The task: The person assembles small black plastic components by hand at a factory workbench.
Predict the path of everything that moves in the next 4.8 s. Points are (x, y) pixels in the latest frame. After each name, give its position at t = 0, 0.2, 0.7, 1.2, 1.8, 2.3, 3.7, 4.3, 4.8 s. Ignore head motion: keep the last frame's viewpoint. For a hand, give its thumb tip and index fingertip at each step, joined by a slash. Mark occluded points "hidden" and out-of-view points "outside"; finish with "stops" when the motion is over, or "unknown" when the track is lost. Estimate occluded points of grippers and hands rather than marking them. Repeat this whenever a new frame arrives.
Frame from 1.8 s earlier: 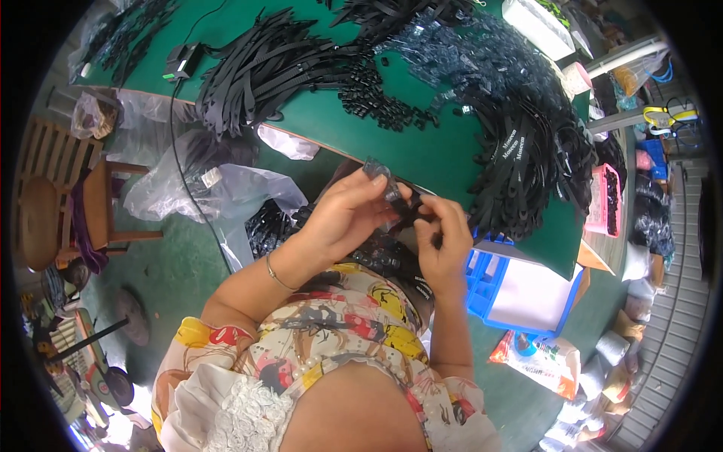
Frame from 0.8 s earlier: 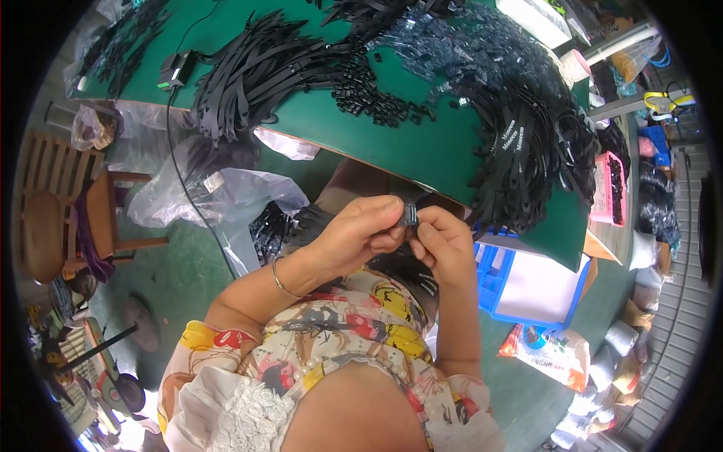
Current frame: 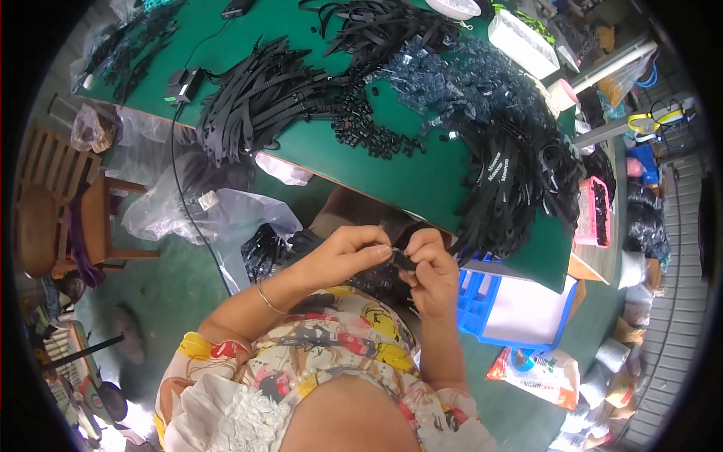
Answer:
black strap with clear buckle: (400, 259) (396, 253) (380, 253) (382, 240) (389, 277) (393, 289) (409, 262) stops
left hand: (386, 251)/(386, 256) (385, 247)/(389, 245) (372, 242)/(374, 250) (373, 233)/(371, 239) (383, 280)/(372, 276) (377, 275)/(375, 293) (390, 252)/(390, 267) (391, 250)/(389, 265) (390, 257)/(385, 268)
right hand: (412, 260)/(408, 262) (405, 256)/(402, 249) (382, 262)/(388, 247) (371, 245)/(378, 225) (388, 263)/(388, 277) (415, 289)/(412, 308) (399, 271)/(409, 249) (400, 271)/(411, 250) (401, 275)/(412, 255)

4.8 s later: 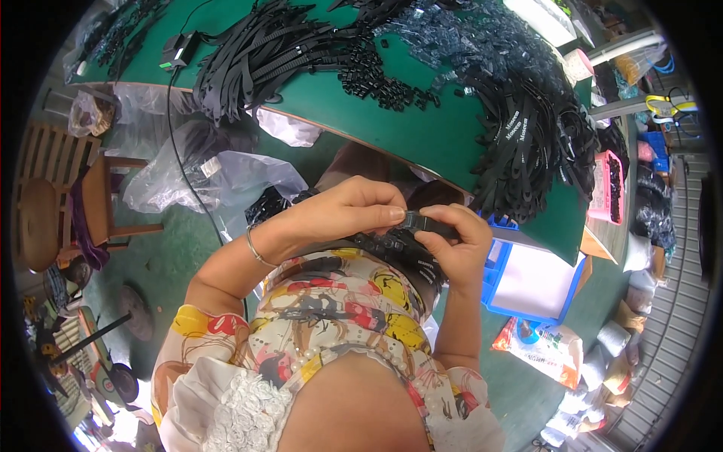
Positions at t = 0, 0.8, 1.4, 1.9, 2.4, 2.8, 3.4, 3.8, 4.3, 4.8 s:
black strap with clear buckle: (423, 223) (376, 244) hidden hidden hidden hidden hidden hidden hidden hidden
black rubber strap: hidden hidden hidden (501, 101) (441, 147) (494, 195) (484, 204) (460, 223) (449, 221) (425, 193)
clear plastic buckle: hidden hidden hidden hidden hidden hidden (460, 86) (448, 192) (430, 206) hidden
left hand: (403, 214)/(397, 227) (317, 235)/(320, 222) (302, 99)/(299, 88) (275, 39)/(271, 35) (358, 58)/(355, 55) (447, 123)/(442, 117) (446, 87)/(448, 94) (439, 173)/(443, 195) (424, 192)/(424, 206) (414, 205)/(407, 197)
right hand: (414, 235)/(426, 213) (410, 276)/(412, 256) (489, 96)/(491, 95) (518, 87)/(523, 86) (460, 124)/(424, 107) (514, 179)/(495, 173) (492, 198)/(484, 177) (441, 215)/(454, 196) (427, 214)/(447, 196) (429, 205)/(430, 209)

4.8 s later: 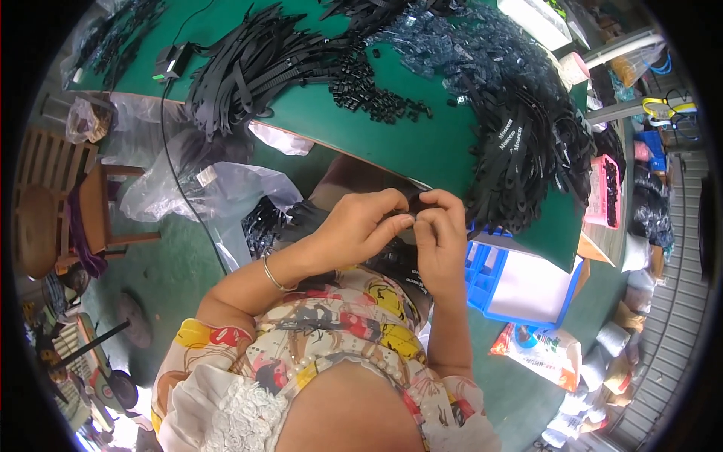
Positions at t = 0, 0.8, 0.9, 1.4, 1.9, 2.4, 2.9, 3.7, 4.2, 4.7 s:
black rubber strap: (417, 208) (409, 229) (402, 234) (412, 246) (410, 239) (424, 267) (418, 241) (414, 231) (407, 234) (400, 243)
clear plastic buckle: hidden hidden hidden hidden hidden hidden hidden (383, 184) (404, 220) (399, 233)
left hand: (405, 221)/(399, 213) (396, 221)/(394, 229) (392, 221)/(385, 228) (395, 224)/(395, 220) (395, 248)/(386, 238) (396, 249)/(389, 267) (398, 230)/(394, 247) (375, 190)/(388, 210) (390, 219)/(388, 241) (388, 228)/(379, 253)
right hand: (420, 220)/(421, 224) (389, 241)/(403, 224) (391, 245)/(402, 228) (391, 238)/(402, 220) (400, 235)/(401, 248) (433, 267)/(423, 289) (393, 248)/(410, 224) (412, 230)/(412, 208) (426, 222)/(410, 223) (411, 232)/(399, 235)

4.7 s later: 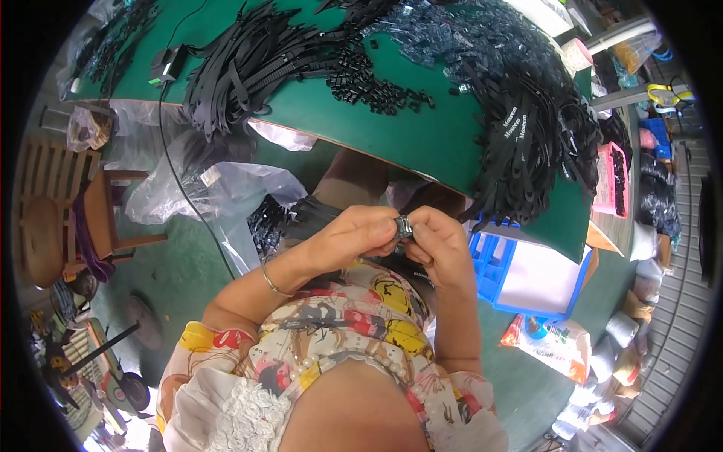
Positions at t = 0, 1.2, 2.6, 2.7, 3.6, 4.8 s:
black rubber strap: (404, 237) (393, 229) (412, 254) (409, 242) (419, 248) hidden
clear plastic buckle: (403, 227) hidden hidden hidden (389, 239) hidden
left hand: (392, 223)/(384, 248) (382, 216)/(378, 225) (387, 244)/(386, 264) (398, 232)/(392, 261) (364, 238)/(367, 225) (237, 51)/(224, 51)
right hand: (415, 225)/(403, 229) (388, 237)/(398, 219) (436, 256)/(425, 282) (419, 245)/(413, 265) (428, 261)/(435, 241) (487, 102)/(491, 84)

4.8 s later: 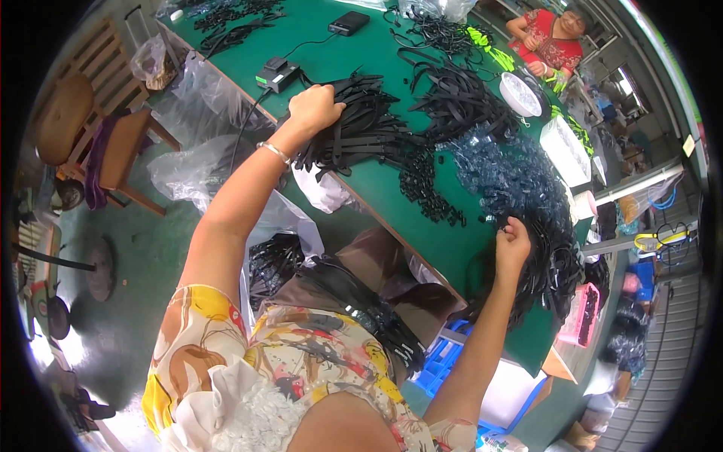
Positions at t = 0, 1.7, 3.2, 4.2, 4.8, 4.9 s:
black rubber strap: (504, 224) (475, 292) (448, 316) (431, 318) stops
clear plastic buckle: hidden (475, 267) (427, 299) hidden hidden hidden
left hand: (341, 105)/(329, 98) (472, 257)/(466, 267) (421, 296)/(418, 294) (415, 299)/(407, 300) (408, 301)/(407, 308) (407, 300)/(406, 306)
right hand: (501, 232)/(509, 220) (470, 295)/(471, 278) (450, 316)/(440, 314) (416, 311)/(420, 301) (408, 312)/(417, 298) (406, 313)/(414, 298)

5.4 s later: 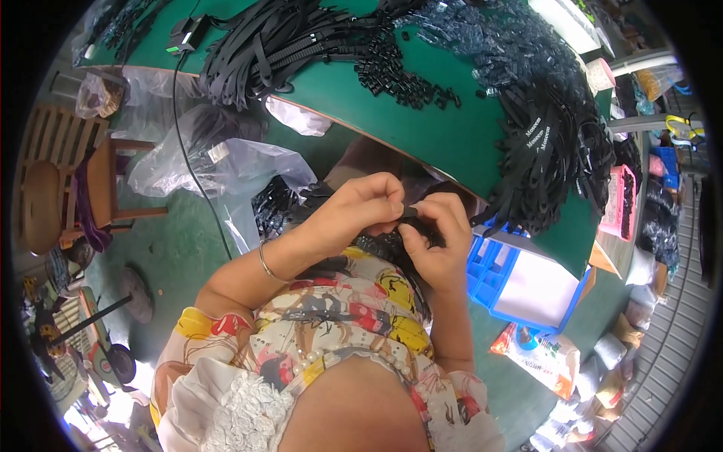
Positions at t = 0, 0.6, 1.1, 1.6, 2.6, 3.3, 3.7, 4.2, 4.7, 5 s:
black rubber strap: (423, 224) (422, 234) (418, 235) (417, 229) (451, 284) (454, 263) (449, 253) (433, 240) stops
clear plastic buckle: hidden hidden hidden hidden hidden hidden (420, 237) (397, 209) stops
left hand: (399, 207)/(395, 208) (388, 217)/(384, 218) (383, 221)/(380, 220) (404, 229)/(396, 219) (420, 264)/(412, 277) (426, 251)/(418, 267) (408, 230)/(414, 235) (405, 214)/(407, 207) (404, 216)/(400, 211) (403, 212)/(400, 211)
right hand: (403, 227)/(417, 210) (398, 233)/(411, 215) (393, 237)/(406, 216) (409, 232)/(417, 211) (458, 282)/(447, 299) (425, 270)/(441, 246) (425, 257)/(440, 236) (416, 244)/(434, 228) (412, 239)/(430, 230) (412, 236)/(430, 228)

